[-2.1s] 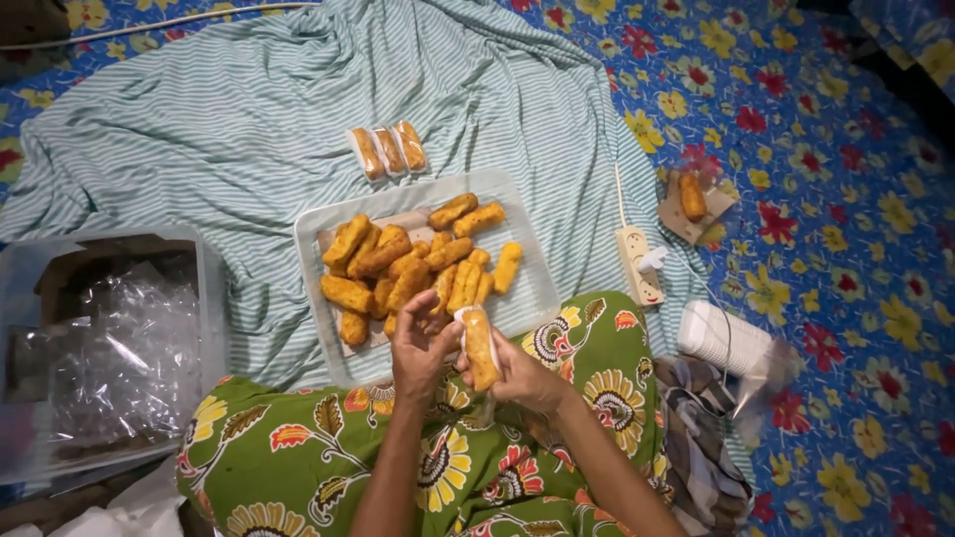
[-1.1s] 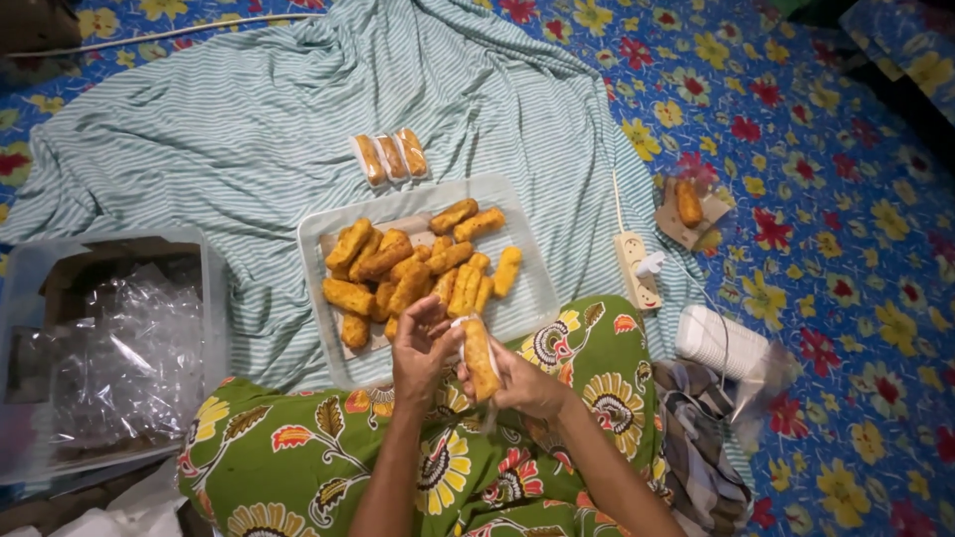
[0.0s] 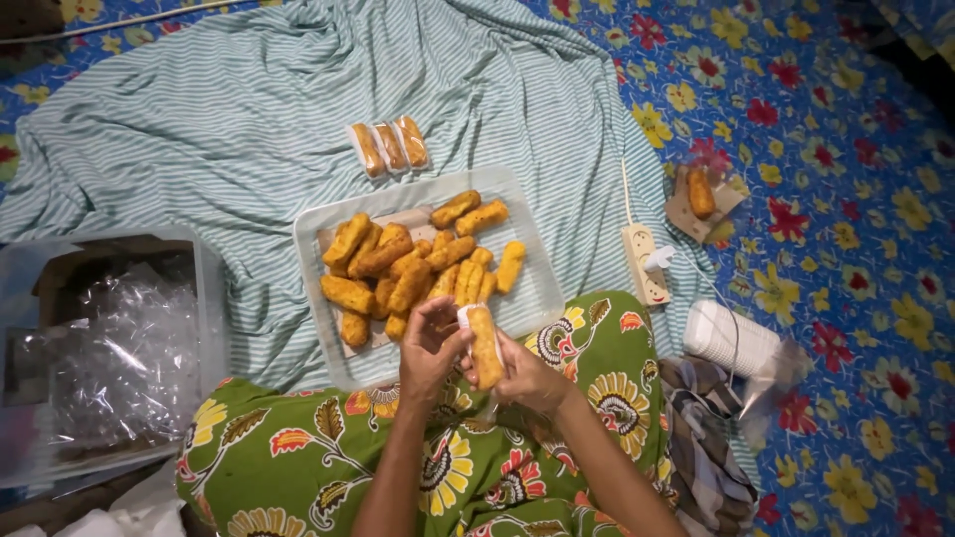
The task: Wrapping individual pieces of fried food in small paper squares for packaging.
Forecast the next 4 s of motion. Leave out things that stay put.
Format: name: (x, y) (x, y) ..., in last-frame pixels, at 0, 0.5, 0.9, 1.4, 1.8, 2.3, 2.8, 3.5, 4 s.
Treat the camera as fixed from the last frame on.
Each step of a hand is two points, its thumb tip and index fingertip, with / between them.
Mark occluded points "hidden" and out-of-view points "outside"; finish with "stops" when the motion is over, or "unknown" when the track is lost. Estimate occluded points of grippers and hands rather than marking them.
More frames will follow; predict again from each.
fried snack in paper and clear wrapper: (483, 346) (473, 371) (479, 358) (479, 364) (481, 358) (481, 358) (480, 360) (480, 373) (482, 367)
left hand: (469, 332)/(444, 296) (457, 325)/(432, 297) (467, 341)/(442, 304) (466, 334)/(463, 320) (461, 328)/(472, 316) (456, 327)/(471, 317) (456, 332)/(469, 314) (455, 343)/(469, 328) (458, 337)/(473, 324)
right hand: (492, 395)/(470, 330) (485, 414)/(457, 343) (492, 407)/(465, 338) (492, 409)/(462, 335) (493, 403)/(463, 334) (494, 401)/(461, 338) (492, 408)/(461, 338) (496, 417)/(456, 350) (498, 414)/(458, 350)

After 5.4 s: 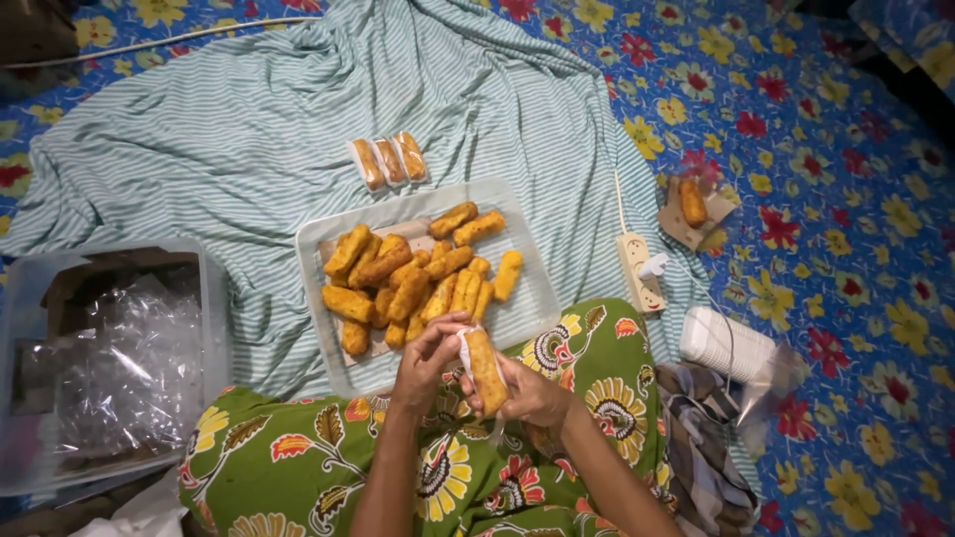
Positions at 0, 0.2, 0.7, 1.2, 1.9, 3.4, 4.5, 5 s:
left hand: (460, 339)/(471, 330) (460, 341)/(466, 333) (457, 346)/(466, 337) (455, 347)/(451, 340) (458, 340)/(462, 334) (459, 341)/(460, 337) (448, 339)/(450, 337) (451, 335)/(460, 334)

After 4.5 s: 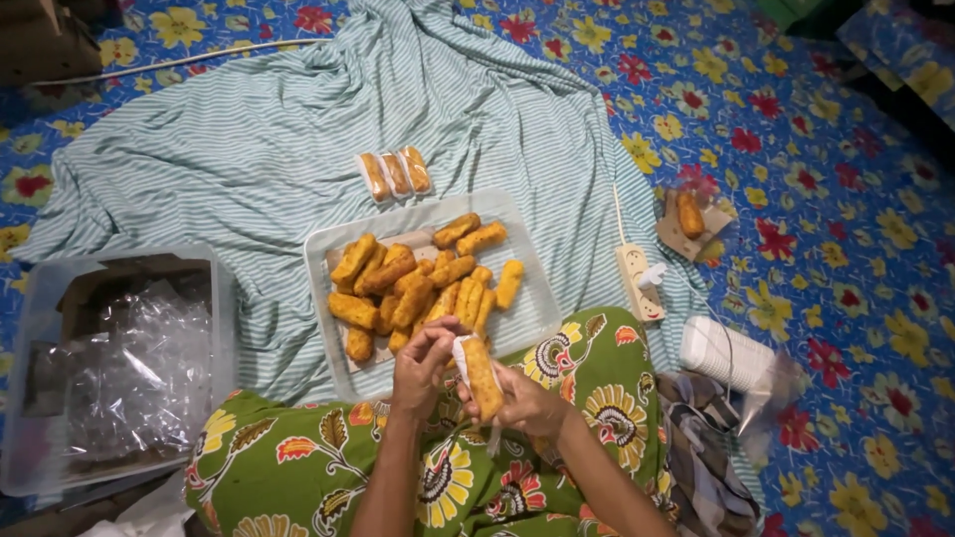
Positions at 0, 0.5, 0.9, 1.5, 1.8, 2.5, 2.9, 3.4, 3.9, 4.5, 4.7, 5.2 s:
fried snack in paper and clear wrapper: (479, 376) (481, 375) (478, 376) (482, 378) (480, 381) (478, 380) (504, 316) (517, 294) (517, 301) stops
left hand: (449, 342)/(452, 340) (453, 338)/(462, 337) (442, 331)/(451, 334) (454, 340)/(462, 340) (443, 340)/(450, 336) (449, 342)/(456, 325) (448, 333)/(457, 324) (481, 357)/(476, 344) (483, 360)/(474, 339) (488, 370)/(481, 351) (490, 365)/(483, 352) (486, 359)/(484, 351)
right hand: (497, 419)/(457, 360) (495, 421)/(464, 364) (496, 423)/(462, 365) (495, 424)/(463, 364) (499, 421)/(459, 364) (497, 421)/(458, 361) (502, 362)/(492, 315) (496, 333)/(515, 287) (495, 341)/(515, 294) (491, 340)/(513, 301) stops

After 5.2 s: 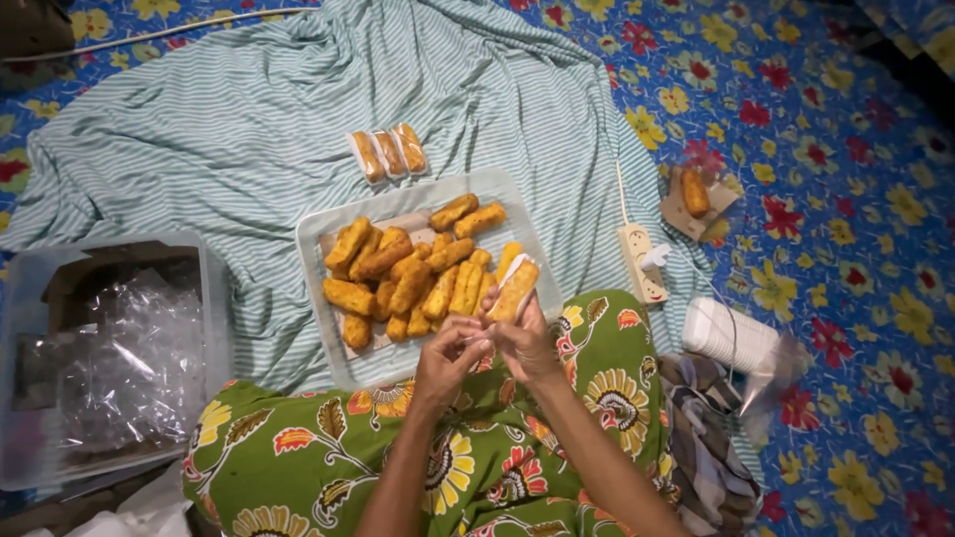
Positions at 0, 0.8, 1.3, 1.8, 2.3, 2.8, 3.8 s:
fried snack in paper and clear wrapper: (513, 291) (515, 289) (504, 293) (499, 300) (498, 301) (500, 302) (490, 307)
left hand: (487, 345)/(484, 337) (486, 341)/(481, 325) (481, 340)/(480, 331) (476, 338)/(478, 334) (474, 330)/(474, 326) (478, 334)/(482, 326) (484, 346)/(481, 332)
right hand: (486, 329)/(511, 284) (490, 331)/(512, 282) (484, 330)/(499, 286) (508, 293)/(493, 289) (501, 292)/(489, 285) (500, 297)/(492, 284) (490, 326)/(482, 301)

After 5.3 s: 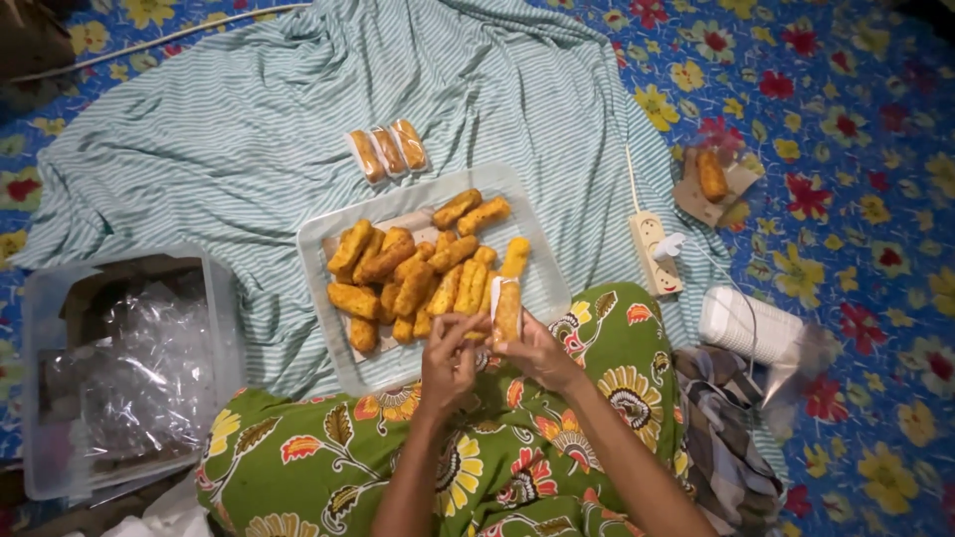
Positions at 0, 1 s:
right hand: (496, 350)/(493, 306) (510, 334)/(502, 305)

